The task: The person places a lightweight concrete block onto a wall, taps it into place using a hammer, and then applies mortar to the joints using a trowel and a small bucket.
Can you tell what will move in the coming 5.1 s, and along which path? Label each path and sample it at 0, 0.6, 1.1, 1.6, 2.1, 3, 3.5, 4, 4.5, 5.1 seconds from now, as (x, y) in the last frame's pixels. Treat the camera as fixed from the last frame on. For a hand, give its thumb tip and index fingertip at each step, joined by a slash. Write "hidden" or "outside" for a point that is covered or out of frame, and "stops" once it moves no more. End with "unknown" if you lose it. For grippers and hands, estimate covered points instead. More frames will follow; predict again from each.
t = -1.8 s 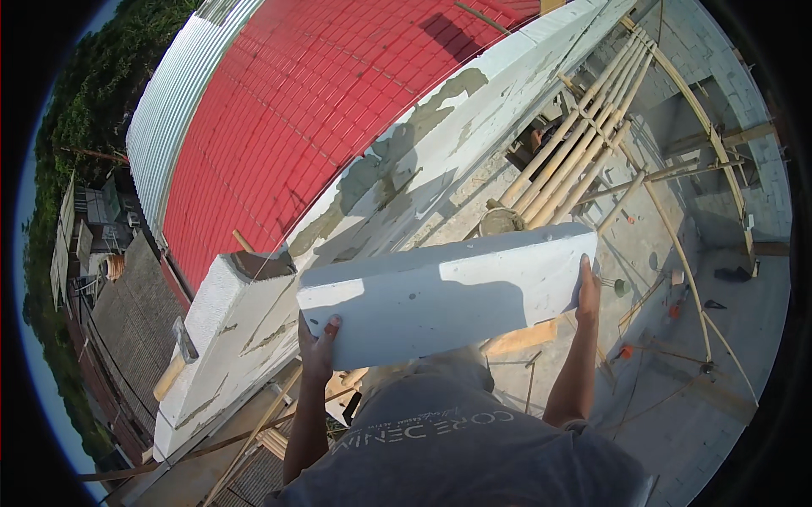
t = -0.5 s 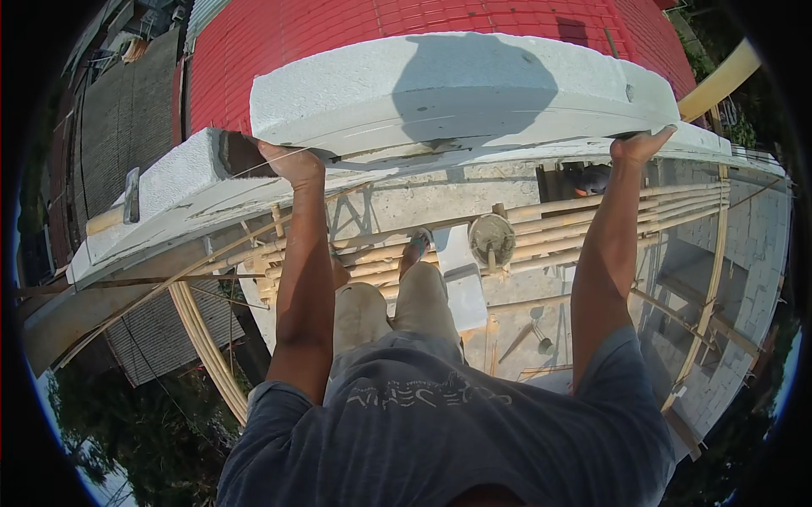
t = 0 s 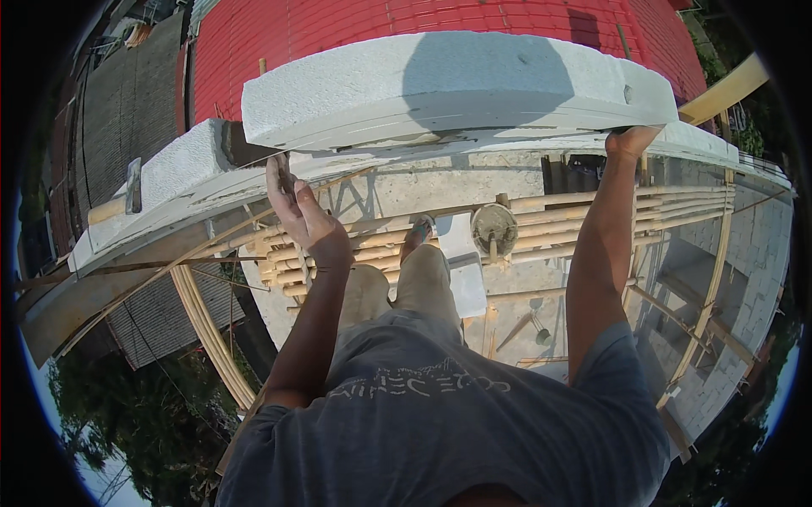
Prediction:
large white concrete block: (459, 89) (437, 89) (462, 92) (465, 99) (469, 99) (454, 96) (419, 78) (457, 89) (447, 82) (458, 92)
wooden-handled hammer: (121, 200) (121, 200) (121, 200) (121, 200) (121, 200) (121, 200) (121, 200) (113, 204) (78, 182) (453, 367)
left hand: (291, 174)/(272, 153) (335, 96)/(317, 48) (302, 106)/(284, 64) (304, 110)/(284, 65) (307, 115)/(287, 71) (331, 95)/(305, 69) (437, 71)/(408, 53) (464, 71)/(438, 47) (440, 64)/(414, 43) (410, 63)/(386, 33)
right hand: (666, 106)/(655, 87) (668, 103)/(653, 81) (652, 105)/(643, 93) (649, 113)/(635, 98) (648, 118)/(636, 101) (655, 114)/(645, 98) (647, 145)/(636, 121) (162, 199)/(141, 184) (129, 185)/(121, 138) (485, 330)/(487, 312)

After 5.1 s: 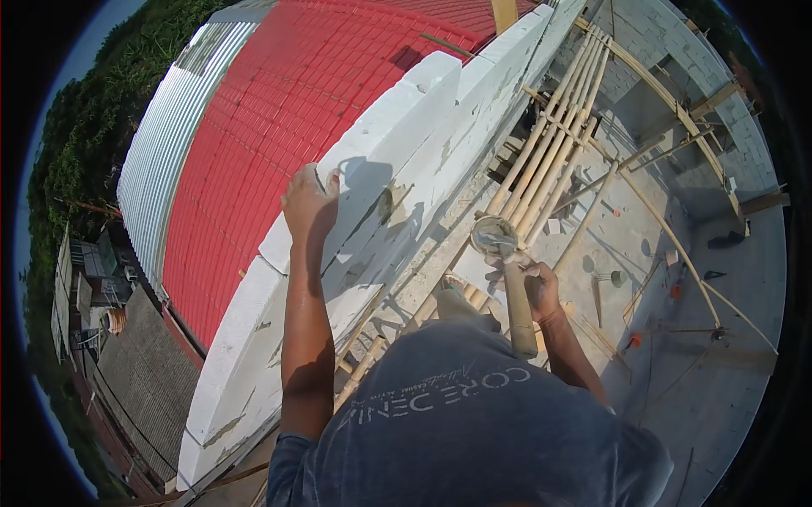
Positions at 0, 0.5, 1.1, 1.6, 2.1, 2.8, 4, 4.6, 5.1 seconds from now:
large white concrete block: (370, 162) (374, 163) (375, 153) (375, 154) (369, 166) (374, 166) (350, 177) (372, 157) (377, 154)
wooden-handled hammer: (515, 289) (529, 161) (500, 95) (498, 104) (504, 73) (409, 129) (369, 160) (482, 156) (512, 87)
left hand: (337, 168)/(313, 167) (337, 162)/(318, 188) (334, 166)/(316, 192) (338, 165)/(318, 191) (331, 156)/(329, 174) (341, 144)/(335, 160) (309, 177)/(305, 202) (302, 189)/(294, 202) (320, 180)/(308, 193)
right hand: (514, 257)/(505, 249) (522, 166)/(534, 157) (490, 100)/(484, 92) (500, 113)/(489, 95) (503, 105)/(515, 79) (445, 141)/(431, 115) (421, 178)/(395, 149) (481, 186)/(484, 160) (510, 87)/(506, 80)

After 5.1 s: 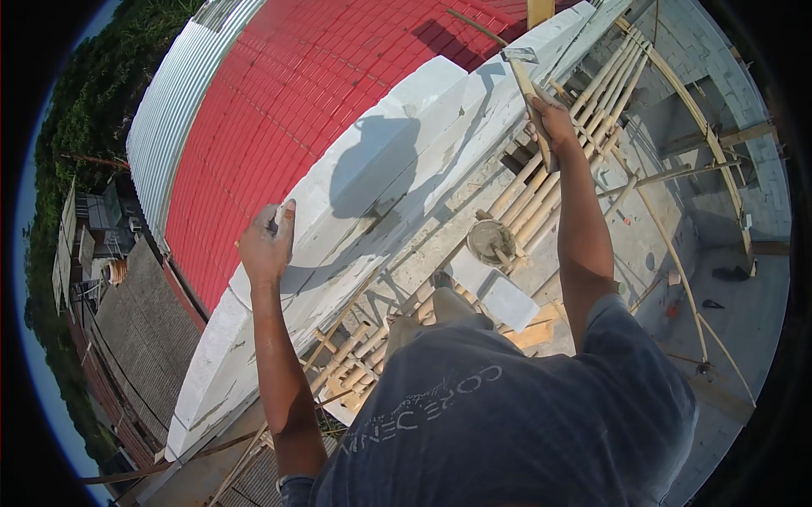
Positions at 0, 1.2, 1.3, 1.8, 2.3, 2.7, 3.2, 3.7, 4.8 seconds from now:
large white concrete block: (358, 171) (347, 181) (345, 185) (349, 173) (348, 183) (356, 182) (358, 178) (348, 184) (347, 185)
wooden-handled hammer: (529, 99) (386, 134) (377, 140) (439, 154) (529, 141) (505, 119) (503, 103) (513, 151) (416, 213)
left hand: (292, 202)/(282, 211) (290, 189)/(288, 203) (289, 187)/(290, 200) (303, 176)/(305, 185) (289, 192)/(284, 216) (284, 201)/(277, 228) (283, 200)/(274, 226) (287, 199)/(281, 219) (276, 214)/(276, 212)
right hand: (527, 97)/(524, 86) (441, 154)/(425, 116) (430, 165)/(402, 135) (453, 196)/(450, 159) (529, 154)/(528, 136) (507, 108)/(501, 104) (500, 112)/(493, 98) (502, 166)/(514, 146) (430, 248)/(431, 210)

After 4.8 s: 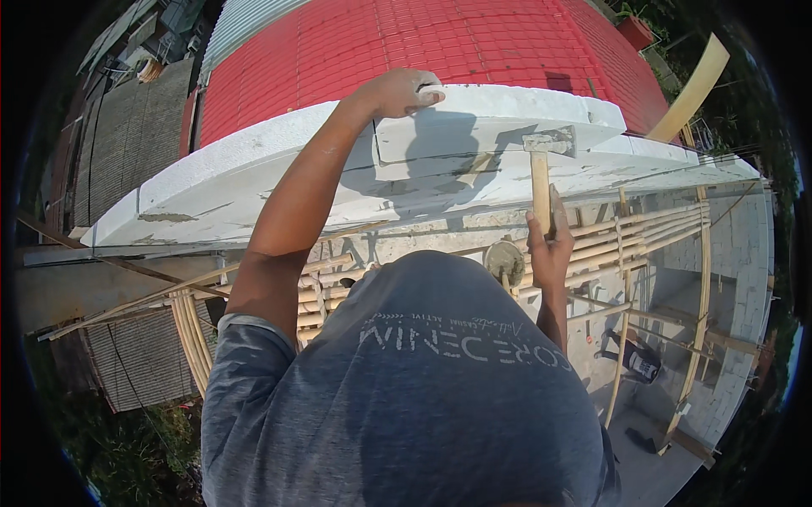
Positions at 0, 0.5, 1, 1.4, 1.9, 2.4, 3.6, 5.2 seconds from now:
wooden-handled hammer: (542, 180) (529, 189) (462, 106) (463, 246) (476, 319) (448, 343) (440, 335) hidden
left hand: (441, 91)/(429, 91) (392, 96)/(384, 90) (378, 94)/(376, 92) (376, 93)/(380, 85) (449, 92)/(449, 71) (468, 91)/(467, 68) (481, 98)/(481, 73) (422, 253)/(433, 235)
right hand: (533, 211)/(551, 187) (520, 220)/(538, 196) (486, 161)/(492, 140) (469, 260)/(475, 264) (474, 307)/(469, 310) (440, 333)/(434, 339) (433, 330)/(429, 337) (439, 357)/(439, 361)

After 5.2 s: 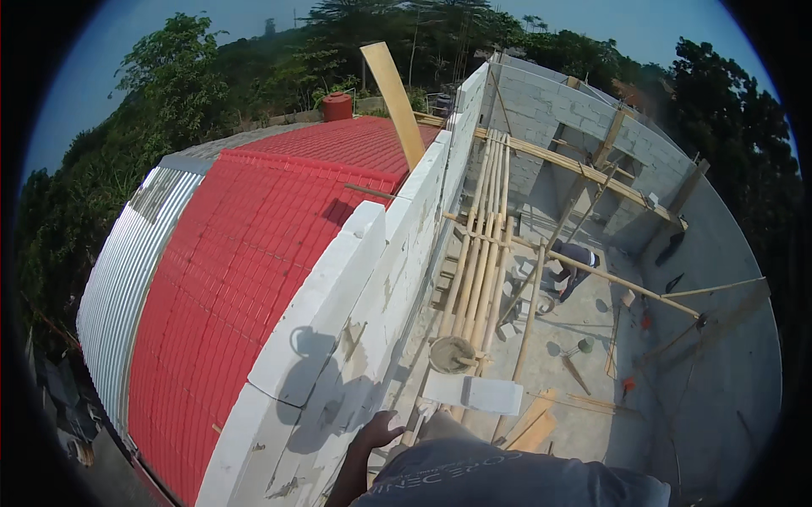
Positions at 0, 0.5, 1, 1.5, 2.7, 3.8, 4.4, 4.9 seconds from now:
wooden-handled hammer: hidden (534, 411) (533, 428) (563, 430) (521, 429) (481, 407) (523, 392) (495, 388)
short white block offcut: (495, 395) (495, 395) (495, 395) (495, 395) (495, 395) (495, 395) (491, 403) (466, 390)
flat white block slab: (445, 387) (445, 387) (445, 387) (445, 387) (445, 387) (445, 387) (447, 397) (503, 397)
left hand: (400, 423)/(392, 406) (401, 489)/(402, 492) (403, 472)/(407, 471) (435, 502)/(443, 503) (422, 500)/(432, 503) (404, 439)/(404, 442) (431, 391)/(426, 396) (442, 368)/(433, 365)
right hand: (503, 448)/(508, 448) (527, 419)/(536, 422) (539, 432)/(550, 432) (567, 437)/(578, 436) (527, 435)/(537, 439) (476, 419)/(477, 425) (520, 399)/(521, 400) (487, 406)/(493, 407)

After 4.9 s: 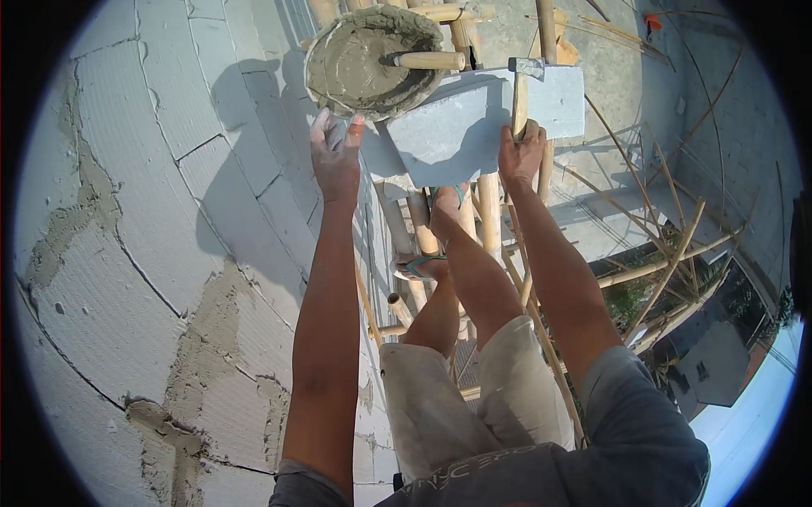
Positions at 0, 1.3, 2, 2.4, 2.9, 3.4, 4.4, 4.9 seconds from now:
wooden-handled hammer: (520, 99) (476, 158) (476, 158) (476, 158) hidden hidden hidden hidden
wooden-handled trowel: (425, 60) outside hidden hidden hidden hidden hidden hidden
short white block offcut: (450, 132) (509, 147) (509, 147) (509, 147) hidden hidden hidden hidden
left hand: (355, 115)/(333, 108) (146, 497)/outside unknown
right hand: (507, 127)/(519, 123) (551, 287)/(550, 283) (608, 260)/(603, 255) (742, 117)/(714, 105) unknown

